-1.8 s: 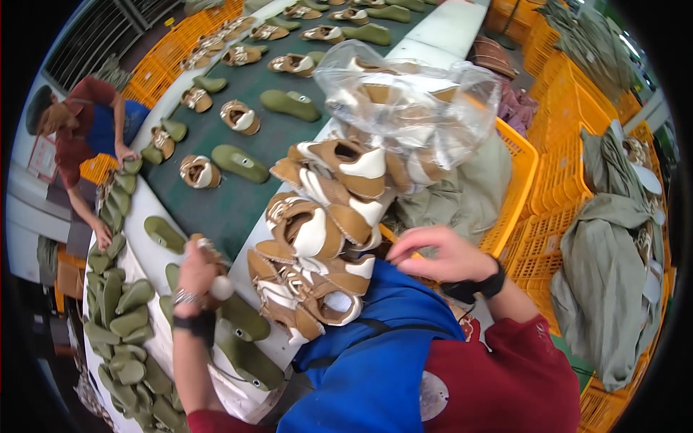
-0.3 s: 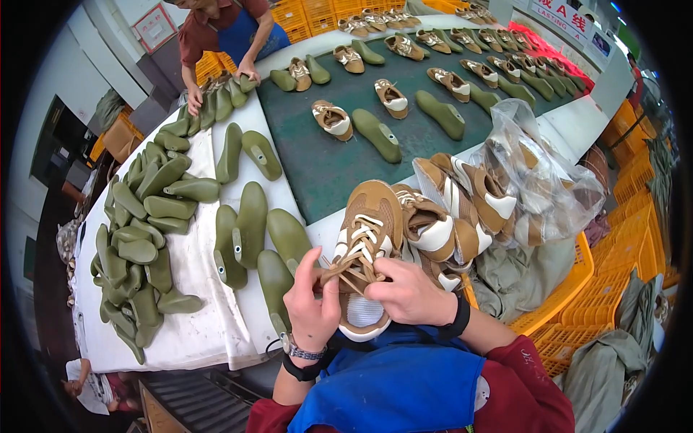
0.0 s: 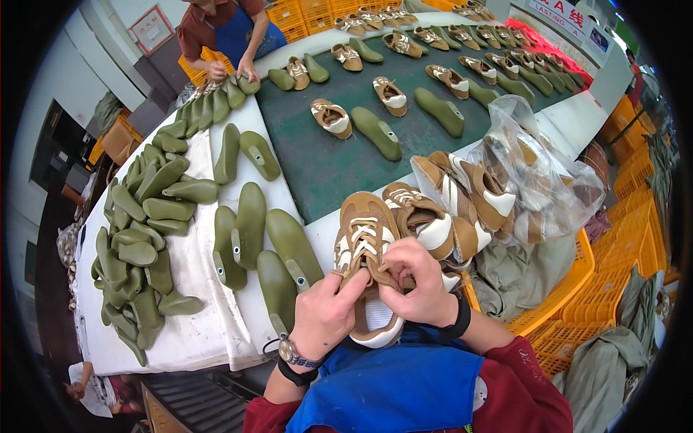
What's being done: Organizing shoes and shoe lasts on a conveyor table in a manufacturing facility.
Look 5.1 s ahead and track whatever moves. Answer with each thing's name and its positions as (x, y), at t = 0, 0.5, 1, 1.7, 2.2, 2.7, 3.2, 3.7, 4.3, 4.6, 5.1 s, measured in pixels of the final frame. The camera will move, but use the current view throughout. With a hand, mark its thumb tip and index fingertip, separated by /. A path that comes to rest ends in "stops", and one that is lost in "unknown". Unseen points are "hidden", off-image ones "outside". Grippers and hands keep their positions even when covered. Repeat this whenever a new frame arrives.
brown and white sneaker upper: (366, 258) (362, 268) (378, 237) (336, 277) (297, 263) (323, 246) (351, 228) (378, 209) (466, 171) (448, 177) (446, 173)
green shoe last: (260, 155) (260, 155) (260, 155) (260, 155) (260, 155) (260, 155) (260, 155) (259, 154) (259, 153) (280, 151) (307, 156)
left hand: (349, 291)/(365, 270) (353, 307)/(364, 297) (385, 318)/(365, 270) (348, 309)/(335, 276) (379, 295)/(393, 269) (380, 301)/(389, 268) (329, 295)/(323, 256) (277, 253)/(261, 218) (268, 163)/(251, 144) (286, 163)/(276, 147) (318, 181)/(310, 156)
right hand: (383, 282)/(381, 258) (401, 265)/(410, 233) (401, 251)/(400, 232) (387, 276)/(377, 263) (346, 302)/(328, 296) (348, 327)/(338, 297) (347, 338)/(353, 324) (391, 302)/(403, 289) (457, 268)/(473, 255) (449, 271)/(465, 258) (441, 269)/(452, 253)

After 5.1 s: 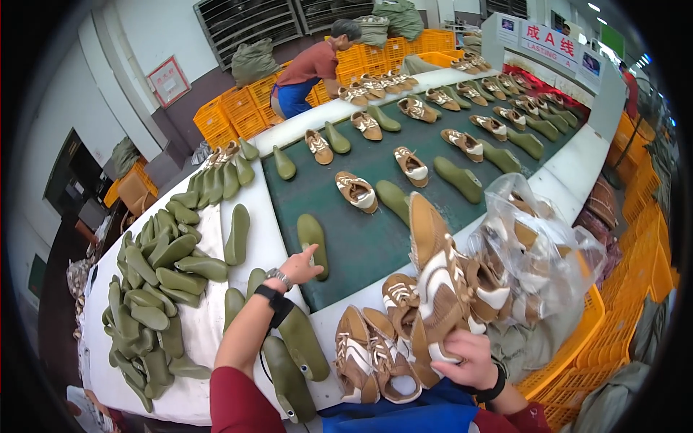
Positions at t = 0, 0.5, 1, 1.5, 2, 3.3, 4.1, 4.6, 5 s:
brown and white sneaker upper: (436, 281) (395, 330) (427, 330) (347, 304) (321, 341) (303, 220) stops
green shoe last: (313, 245) (320, 244) (328, 242) (337, 241) stops
green shoe last: (288, 379) (288, 379) (288, 379) (288, 379) (288, 379) (288, 379) (289, 368) (288, 327) (288, 335)
green shoe last: (304, 341) (304, 341) (304, 341) (304, 341) (304, 341) (304, 341) (304, 341) (316, 326) (313, 324)
left hand: (323, 271)/(316, 245) (363, 392)/(360, 359) (361, 381)/(337, 353) (304, 373)/(280, 351) (302, 384)/(279, 363) (286, 231)/(271, 215) (307, 398)/(293, 378) (303, 359)/(289, 340) (328, 378)/(321, 361)
right hand: (430, 365)/(441, 351) (371, 391)/(375, 377) (389, 413)/(385, 393) (455, 381)/(464, 365) (464, 366)/(468, 356) (467, 374)/(472, 368) (457, 388)/(456, 376) (431, 391)/(427, 382) (437, 351)/(436, 331)

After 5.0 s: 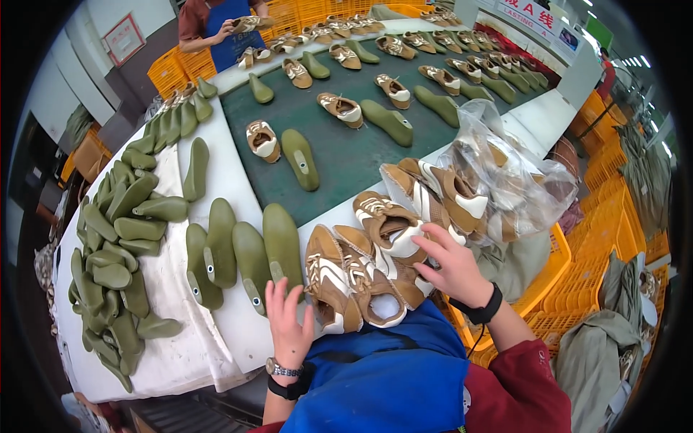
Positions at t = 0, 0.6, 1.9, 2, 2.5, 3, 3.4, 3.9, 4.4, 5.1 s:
brown and white sneaker upper: (388, 224) (388, 224) (388, 224) (388, 224) (360, 194) (319, 232) (318, 251) (334, 263) (333, 281) (332, 274)
left hand: (305, 309)/(295, 288) (347, 335)/(326, 295) (335, 321)/(328, 293) (327, 323)/(315, 297) (326, 330)/(317, 308) (335, 285)/(298, 254) (314, 283)/(296, 266) (324, 298)/(322, 279) (320, 305)/(327, 292) (297, 307)/(294, 286)
right hand: (421, 264)/(419, 241) (422, 314)/(429, 280) (427, 271)/(425, 252) (439, 252)/(436, 236) (381, 217)/(373, 202) (368, 316)/(362, 309) (349, 331)/(344, 320) (352, 277)/(350, 259) (343, 300)/(338, 283) (434, 297)/(428, 276)

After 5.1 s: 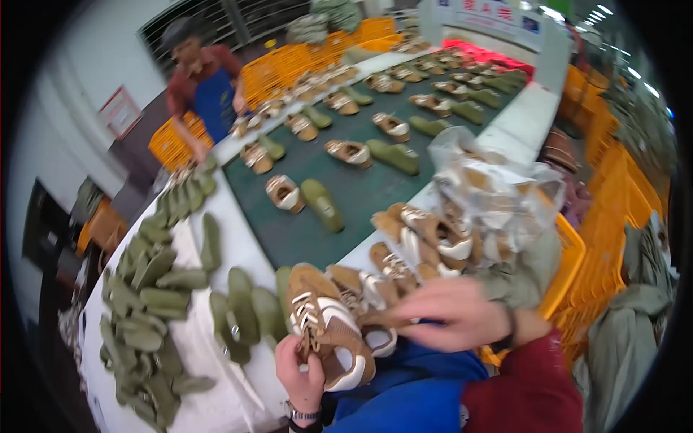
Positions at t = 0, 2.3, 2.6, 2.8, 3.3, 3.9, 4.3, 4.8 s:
brown and white sneaker upper: (327, 325) (316, 349) (318, 349) (319, 350) (310, 344) (317, 342) (341, 296) (342, 299)
left hand: (308, 356)/(301, 338) (315, 375)/(303, 360) unknown

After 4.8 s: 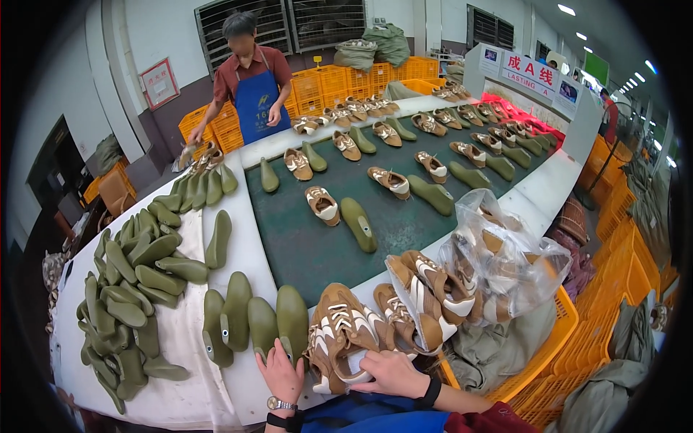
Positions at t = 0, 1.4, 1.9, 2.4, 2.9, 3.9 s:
green shoe last: (292, 320) (292, 320) (292, 320) (292, 320) (292, 320) (307, 254)
brown and white sneaker upper: (346, 330) (342, 332) (355, 329) (366, 325) (356, 326) (347, 328)
left hand: (301, 363)/(276, 341) (293, 373)/(266, 345) (310, 365)/(282, 340) (317, 363)/(303, 338) (313, 366)/(298, 339) (315, 282)/(310, 261)
right hand: (355, 387)/(370, 370) (356, 389)/(369, 374) (372, 384)/(385, 369) (379, 376)/(391, 363) (366, 381)/(382, 369) (360, 385)/(379, 373)

